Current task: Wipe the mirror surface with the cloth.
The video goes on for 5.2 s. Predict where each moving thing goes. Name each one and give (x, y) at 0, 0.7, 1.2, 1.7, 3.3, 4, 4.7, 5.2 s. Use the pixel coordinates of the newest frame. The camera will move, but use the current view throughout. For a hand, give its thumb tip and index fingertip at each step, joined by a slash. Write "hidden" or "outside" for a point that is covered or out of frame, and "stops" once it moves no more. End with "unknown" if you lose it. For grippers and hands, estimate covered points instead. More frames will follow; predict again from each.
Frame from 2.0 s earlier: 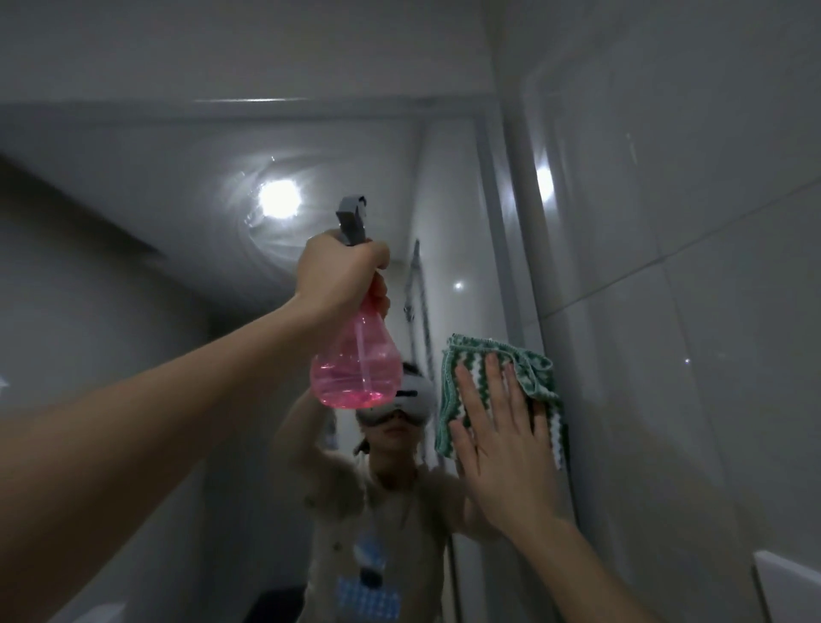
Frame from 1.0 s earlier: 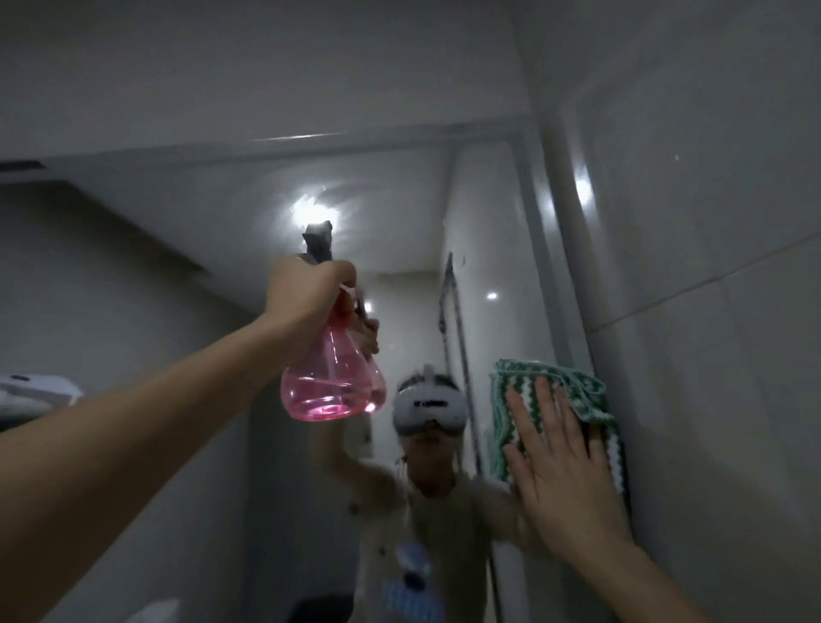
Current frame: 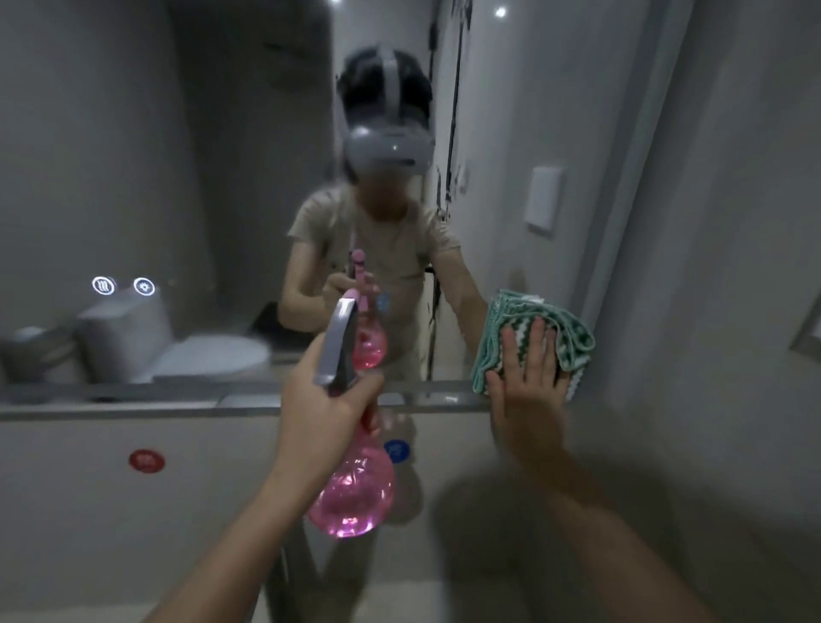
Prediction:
pink spray bottle: (351, 443) (262, 524) (228, 526) (363, 519) (145, 567) (261, 571) (91, 553) (10, 563)
green and white striped cloth: (534, 343) (366, 376) (329, 347) (512, 322) (296, 332) (445, 337) (288, 297) (194, 289)
left hand: (383, 374)/(369, 366) (299, 455)/(274, 464) (257, 459)/(243, 445) (382, 452)/(371, 418) (184, 490)/(148, 407) (293, 478)/(272, 446) (123, 457)/(113, 423) (44, 470)/(34, 423)
right hand: (493, 362)/(516, 319) (327, 405)/(341, 356) (306, 378)/(286, 340) (475, 344)/(483, 301) (273, 366)/(251, 325) (413, 363)/(412, 319) (244, 325)/(246, 274) (151, 325)/(141, 271)

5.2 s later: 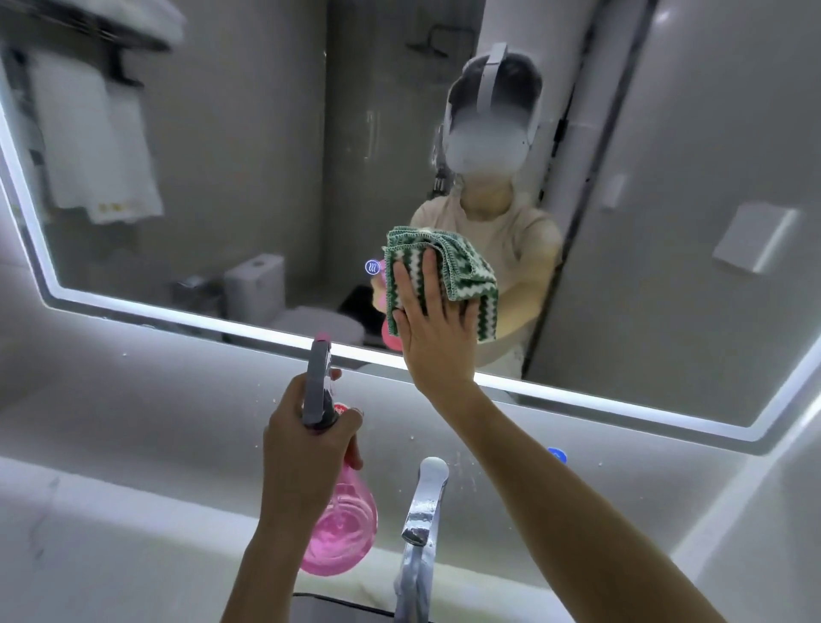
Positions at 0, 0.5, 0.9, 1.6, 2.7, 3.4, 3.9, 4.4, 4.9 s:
pink spray bottle: (337, 475) (373, 495) (389, 500) (309, 482) (565, 406) (400, 366) (477, 362) (611, 376) (565, 334)
green and white striped cloth: (439, 283) (514, 324) (563, 342) (411, 352) (746, 336) (520, 215) (579, 211) outside (750, 188)
left hand: (351, 410)/(351, 373) (404, 417)/(386, 397) (410, 429)/(404, 401) (334, 418)/(324, 389) (594, 347)/(600, 331) (441, 304)/(426, 284) (529, 304)/(503, 305) (662, 314)/(646, 306) (619, 272)/(604, 259)
right hand: (397, 306)/(404, 261) (478, 348)/(478, 308) (525, 367)/(540, 324) (379, 382)/(383, 337) (697, 344)/(741, 305) (475, 236)/(496, 185) (544, 232)/(550, 176) (788, 259)/outside (681, 202)/(731, 148)

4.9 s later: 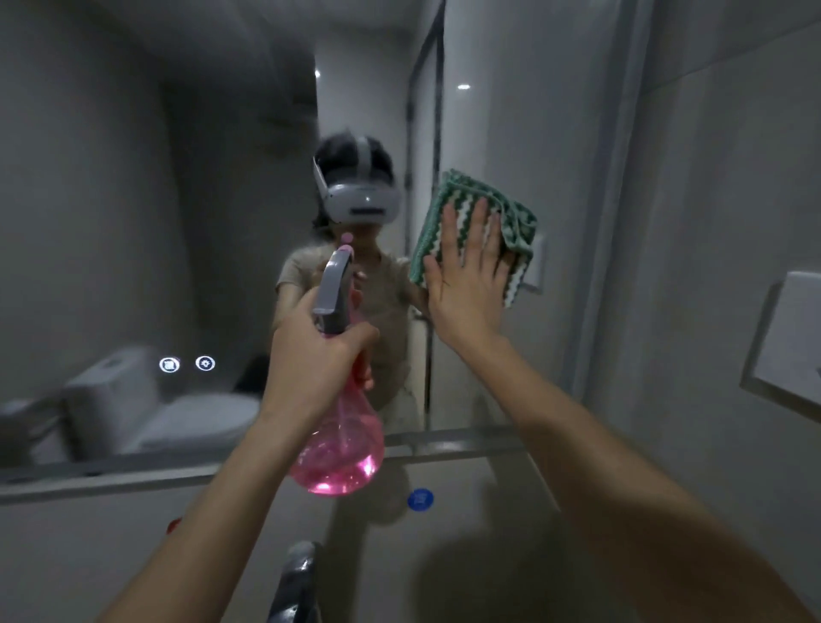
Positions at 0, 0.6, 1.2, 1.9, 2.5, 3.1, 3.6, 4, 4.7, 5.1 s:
pink spray bottle: (339, 396) (103, 420) (372, 354) (297, 281) (87, 220) (315, 176) (289, 155) (119, 146) (254, 122) (397, 129)
green and white striped cloth: (475, 236) (224, 220) (513, 176) (476, 128) (219, 90) (549, 51) (531, 31) outside outside outside
left hand: (372, 329)/(361, 319) (135, 341)/(131, 344) (407, 282)/(397, 271) (359, 220)/(349, 203) (125, 122)/(134, 140) (358, 93)/(358, 75) (327, 76)/(318, 61) (148, 54)/(141, 38) (286, 44)/(292, 33) (443, 55)/(438, 30)
right hand: (431, 254)/(455, 207) (191, 256)/(176, 201) (473, 203)/(483, 154) (433, 144)/(451, 83) (194, 123)/(168, 73) (505, 77)/(517, 11) (483, 32)/outside outside outside outside

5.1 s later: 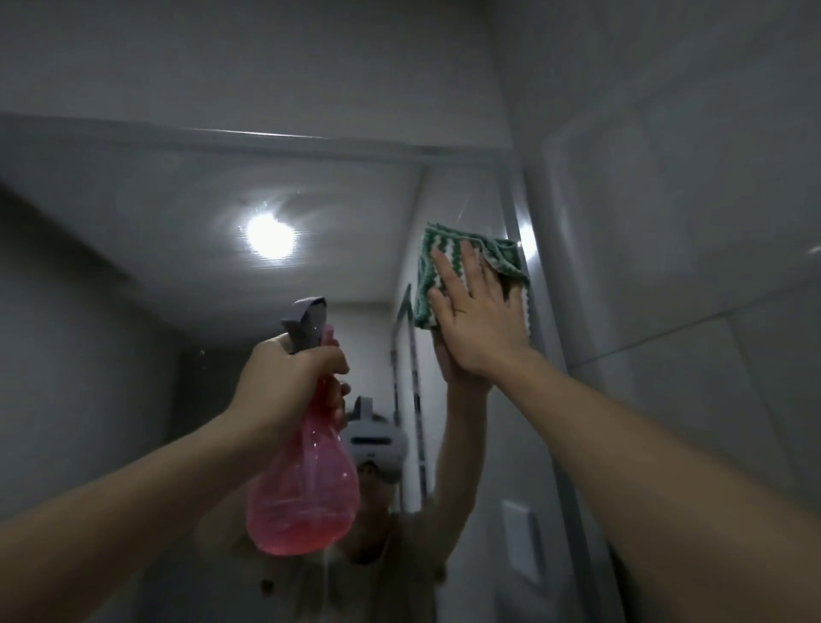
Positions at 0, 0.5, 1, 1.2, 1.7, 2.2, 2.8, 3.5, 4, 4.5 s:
pink spray bottle: (305, 443) (219, 407) outside outside (226, 340) (345, 343) (11, 299) (18, 263) (211, 293) (148, 285)
green and white striped cloth: (472, 279) (426, 280) (132, 250) (104, 249) (389, 223) (500, 243) (263, 195) (257, 162) (470, 186) (459, 197)
left hand: (351, 370)/(349, 347) (264, 336)/(263, 325) outside outside (258, 273)/(256, 268) (367, 279)/(361, 275) (62, 227)/(61, 224) (54, 197)/(51, 200) (245, 232)/(243, 235) (182, 220)/(172, 216)
right hand: (433, 287)/(437, 243) (384, 276)/(403, 232) (61, 262)/(69, 207) (37, 267)/(31, 218) (349, 227)/(351, 186) (463, 243)/(470, 206) (213, 189)/(228, 150) (206, 163)/(211, 125) (432, 183)/(443, 150) (420, 194)/(436, 164)

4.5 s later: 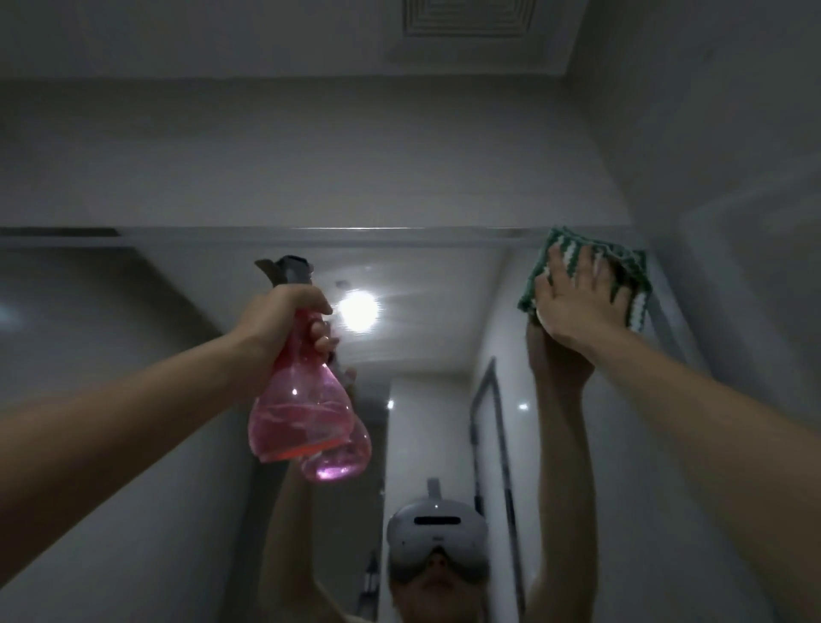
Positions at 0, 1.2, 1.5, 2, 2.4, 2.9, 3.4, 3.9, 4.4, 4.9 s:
pink spray bottle: (299, 375) outside outside outside hidden hidden hidden hidden hidden hidden
green and white striped cloth: (586, 277) (209, 358) (179, 457) outside outside outside outside outside outside outside
left hand: (331, 313)/(325, 309) (29, 468)/(20, 466) outside outside outside outside unknown
right hand: (543, 275)/(556, 245) (152, 375)/(171, 327) (115, 493)/(133, 428) outside outside outside outside outside outside outside

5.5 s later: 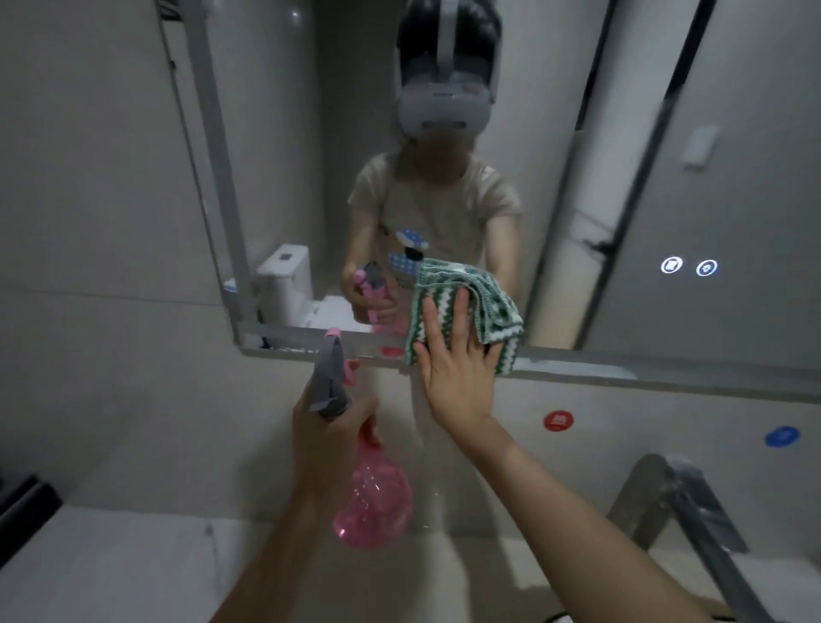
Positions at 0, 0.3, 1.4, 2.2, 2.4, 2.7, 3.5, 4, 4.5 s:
pink spray bottle: (364, 452) (223, 441) (448, 436) (294, 391) (210, 389) (159, 398) (442, 405) (349, 365) (161, 332)
green and white striped cloth: (464, 315) (318, 307) (594, 313) (434, 236) (316, 212) (264, 210) (611, 188) (572, 185) (301, 125)
left hand: (378, 401)/(356, 331) (246, 388)/(238, 351) (465, 391)/(473, 395) (311, 346)/(296, 279) (227, 347)/(224, 341) (175, 342)/(172, 315) (462, 357)/(458, 325) (375, 310)/(364, 309) (180, 262)/(172, 241)
right hand: (421, 341)/(444, 291) (280, 337)/(277, 291) (555, 336)/(574, 292) (385, 259)/(404, 210) (269, 239)/(277, 185) (221, 238)/(224, 185) (556, 216)/(578, 161) (518, 193)/(553, 146) (250, 161)/(258, 98)

